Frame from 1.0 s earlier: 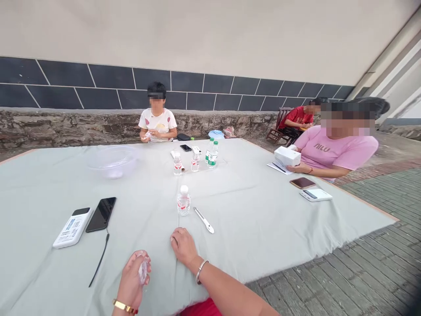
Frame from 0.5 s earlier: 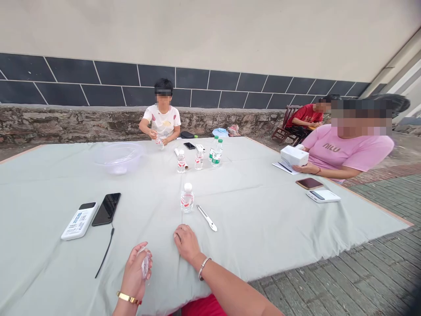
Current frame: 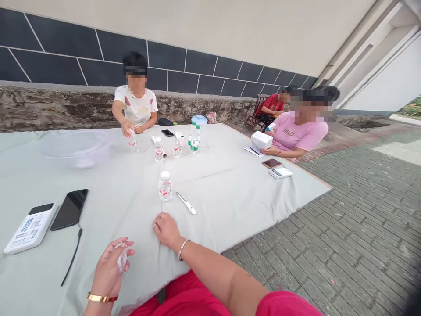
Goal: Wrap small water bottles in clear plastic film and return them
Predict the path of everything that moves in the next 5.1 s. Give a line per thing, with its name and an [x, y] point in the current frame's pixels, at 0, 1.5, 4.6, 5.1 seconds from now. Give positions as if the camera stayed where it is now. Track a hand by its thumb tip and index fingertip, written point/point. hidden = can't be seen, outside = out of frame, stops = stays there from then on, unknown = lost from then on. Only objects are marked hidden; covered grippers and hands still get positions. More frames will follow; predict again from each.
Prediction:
crumpled clear plastic film: [122, 260] [96, 144] stops
left hand: [129, 242]/[125, 239] [125, 171]/[123, 171] unknown

